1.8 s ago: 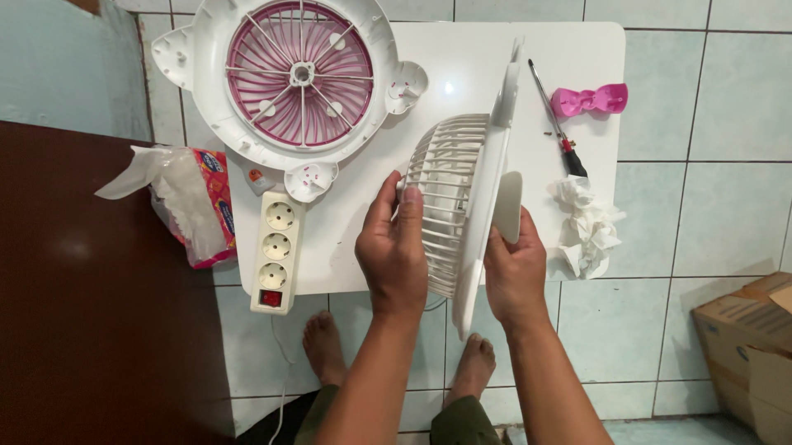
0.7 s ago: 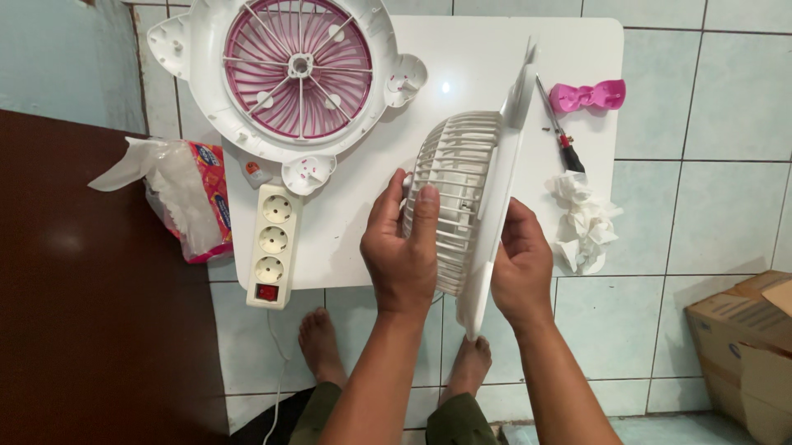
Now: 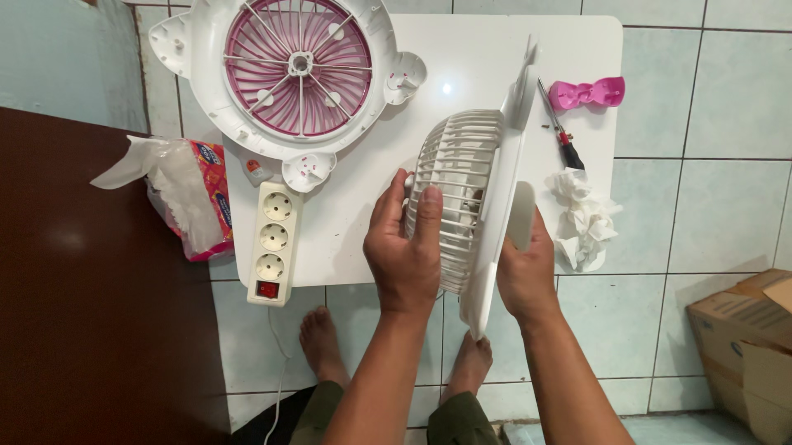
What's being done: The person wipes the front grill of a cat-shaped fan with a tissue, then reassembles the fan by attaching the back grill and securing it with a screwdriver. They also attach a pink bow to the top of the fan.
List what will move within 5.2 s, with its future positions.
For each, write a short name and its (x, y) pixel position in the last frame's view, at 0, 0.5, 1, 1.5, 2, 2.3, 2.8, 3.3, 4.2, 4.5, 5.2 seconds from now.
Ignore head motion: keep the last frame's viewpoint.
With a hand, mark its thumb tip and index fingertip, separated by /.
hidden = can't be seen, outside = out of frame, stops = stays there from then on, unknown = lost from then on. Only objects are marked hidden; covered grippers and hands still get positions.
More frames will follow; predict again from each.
white rear fan housing with grill: (475, 198) (473, 197) (471, 198) (483, 204) (500, 209) (513, 214) (516, 221) (522, 227) (499, 218) (494, 216) (502, 214)
white fan blade: (517, 220) hidden hidden hidden hidden hidden (525, 222) (524, 216) (501, 226) (502, 212) (506, 204)
right hand: (491, 225)/(496, 197) (482, 228)/(497, 197) (483, 227)/(494, 199) (487, 232)/(497, 200) (507, 231)/(501, 213) (525, 242)/(513, 229) (496, 265)/(493, 250) (500, 256)/(501, 241) (509, 236)/(518, 213) (495, 239)/(510, 214) (501, 229)/(509, 216)

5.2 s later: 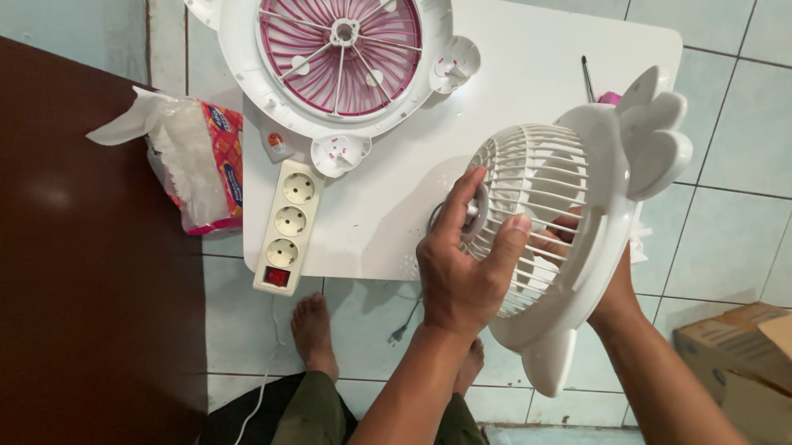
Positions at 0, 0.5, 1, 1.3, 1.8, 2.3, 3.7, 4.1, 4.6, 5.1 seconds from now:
white rear fan housing with grill: (554, 225) (547, 225) (514, 221) (523, 204) (541, 186) (504, 186) (495, 183) (494, 184) (503, 191) (512, 192)
white fan blade: (547, 213) (542, 217) hidden hidden hidden (479, 190) (477, 196) (475, 191) (500, 200) (506, 197)
left hand: (521, 221)/(478, 169) (517, 216)/(482, 167) (496, 190)/(464, 139) (567, 261)/(530, 156) (507, 254)/(548, 121) (451, 230)/(493, 100) (465, 225)/(481, 90) (454, 231)/(475, 95) (436, 200)/(454, 123) (457, 206)/(480, 125)
right hand: (540, 239)/(547, 225) (549, 223)/(538, 213) (516, 248)/(498, 228) (518, 241)/(540, 209) (494, 220)/(511, 192) (496, 185)/(475, 219) (481, 203)/(495, 170) (496, 171)/(490, 222) (511, 235)/(512, 184) (503, 222)/(520, 184)

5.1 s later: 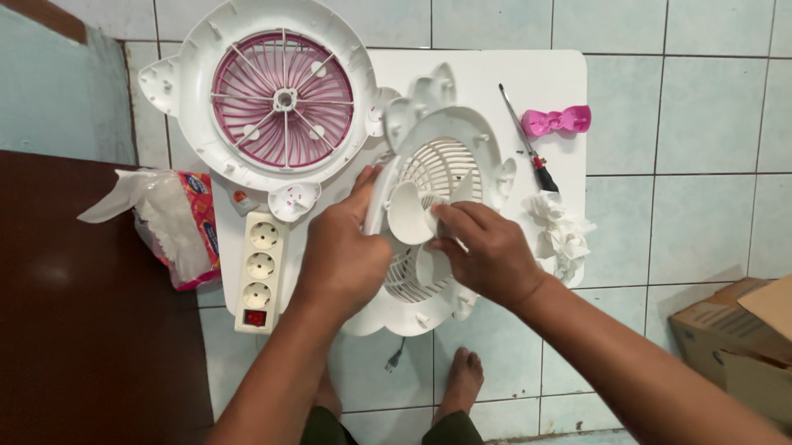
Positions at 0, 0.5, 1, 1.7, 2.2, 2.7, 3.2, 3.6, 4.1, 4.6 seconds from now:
white rear fan housing with grill: (427, 216) (440, 211) (454, 204) (452, 205) (447, 205) (445, 206) (444, 205) (443, 206) (457, 197) (468, 227)
white fan blade: (431, 220) (435, 221) (445, 205) (443, 217) (442, 212) (445, 213) (439, 215) (440, 217) (454, 214) hidden
left hand: (381, 235)/(391, 166) (390, 236)/(399, 162) (403, 231)/(400, 152) (404, 236)/(400, 159) (400, 216)/(384, 158) (390, 226)/(381, 159) (392, 217)/(391, 153) (397, 229)/(396, 162) (411, 205)/(415, 140) (447, 268)/(486, 209)
right hand: (435, 242)/(436, 208) (432, 232)/(449, 211) (493, 195)/(491, 220) (448, 220)/(463, 213) (462, 234)/(455, 206) (446, 243)/(453, 176) (453, 232)/(444, 205) (444, 237)/(459, 213) (489, 192)/(486, 253) (527, 246)/(533, 213)

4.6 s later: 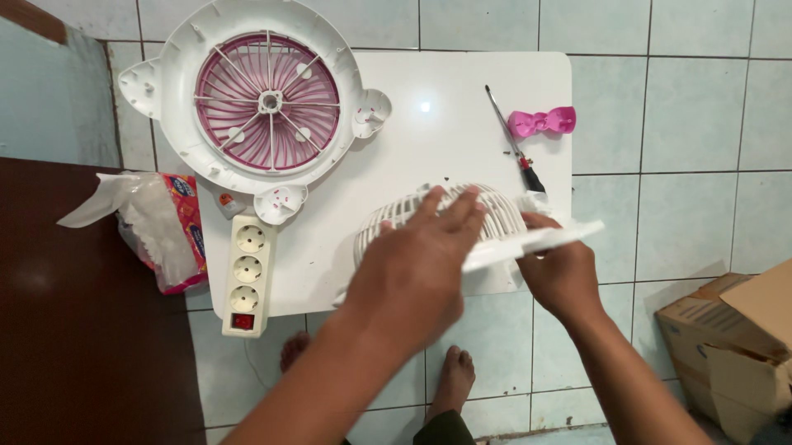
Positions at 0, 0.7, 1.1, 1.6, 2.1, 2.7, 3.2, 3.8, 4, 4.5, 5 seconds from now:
white rear fan housing with grill: (452, 235) (446, 260) (434, 260) (434, 260) (434, 260) (434, 260) (434, 260) (397, 161) (395, 144) (406, 134) (406, 144)
pink and white cat-face front grill: (270, 101) (270, 101) (270, 101) (264, 97) (67, 202) outside (465, 283) (489, 257) (493, 246) (440, 206) (462, 205)
left hand: (435, 271)/(474, 212) (429, 350)/(439, 256) (194, 167)/(166, 167) (180, 152)/(186, 160) (35, 163)/(49, 153) (473, 362)/(469, 357) (355, 251)/(343, 234) (327, 165)/(316, 177) (326, 156)/(317, 167) (333, 160)/(333, 147) (337, 158)/(323, 139)
right hand: (516, 247)/(522, 213) (519, 273)/(514, 257) (508, 298)/(509, 297) (388, 384)/(394, 379) (405, 398)/(404, 406) outside (588, 269)/(585, 261) (605, 206)/(593, 196) (591, 155)/(573, 155) (525, 94)/(504, 103) (537, 90)/(518, 98)

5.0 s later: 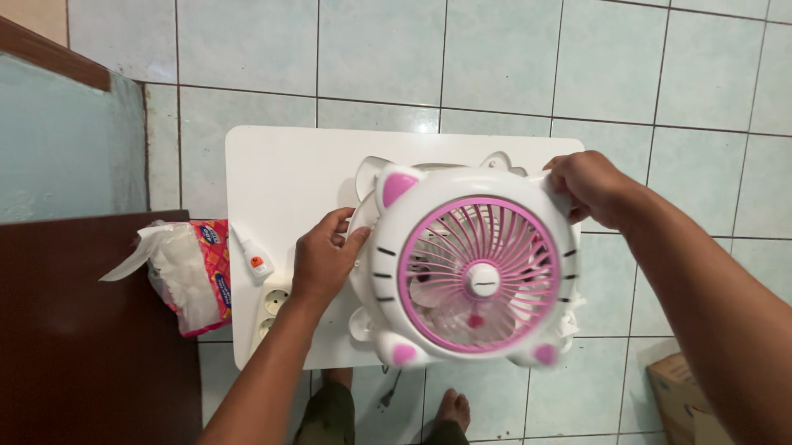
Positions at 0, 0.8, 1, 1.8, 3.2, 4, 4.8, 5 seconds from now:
white rear fan housing with grill: (439, 247) (441, 243) (435, 244) (447, 247) (431, 215) (426, 213) (426, 224) (426, 240)
pink and white cat-face front grill: (476, 269) (449, 258) (441, 260) (449, 260) (438, 281) (421, 261) stops
left hand: (367, 230)/(354, 210) (379, 231)/(359, 207) (374, 227)/(352, 204) (366, 169)/(366, 154) (336, 247)/(338, 230) (308, 190)/(307, 176) (306, 230)/(335, 247) (308, 215)/(337, 229)
right hand: (557, 183)/(537, 181) (534, 180)/(519, 170) (546, 186)/(527, 175) (545, 197)/(530, 205) (561, 243)/(559, 218) (522, 262)/(510, 239) (556, 247)/(521, 231) (543, 243)/(511, 236)

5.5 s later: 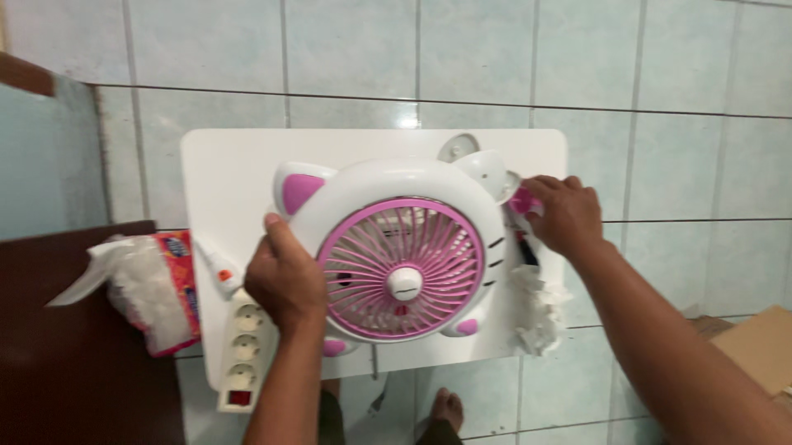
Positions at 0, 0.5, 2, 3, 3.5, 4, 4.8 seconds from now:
pink plastic bow: (526, 199) (568, 179) (492, 209) (473, 176) (473, 175) (488, 188) (486, 186)
left hand: (270, 215)/(303, 234) (264, 219)/(298, 237) (269, 218)/(301, 246) (277, 218)/(307, 247) stops
right hand: (532, 215)/(526, 190) (555, 182)/(571, 156) (486, 221)/(503, 188) (477, 191)/(485, 161) (486, 181)/(489, 160) (498, 183)/(520, 143) (488, 201)/(502, 191)

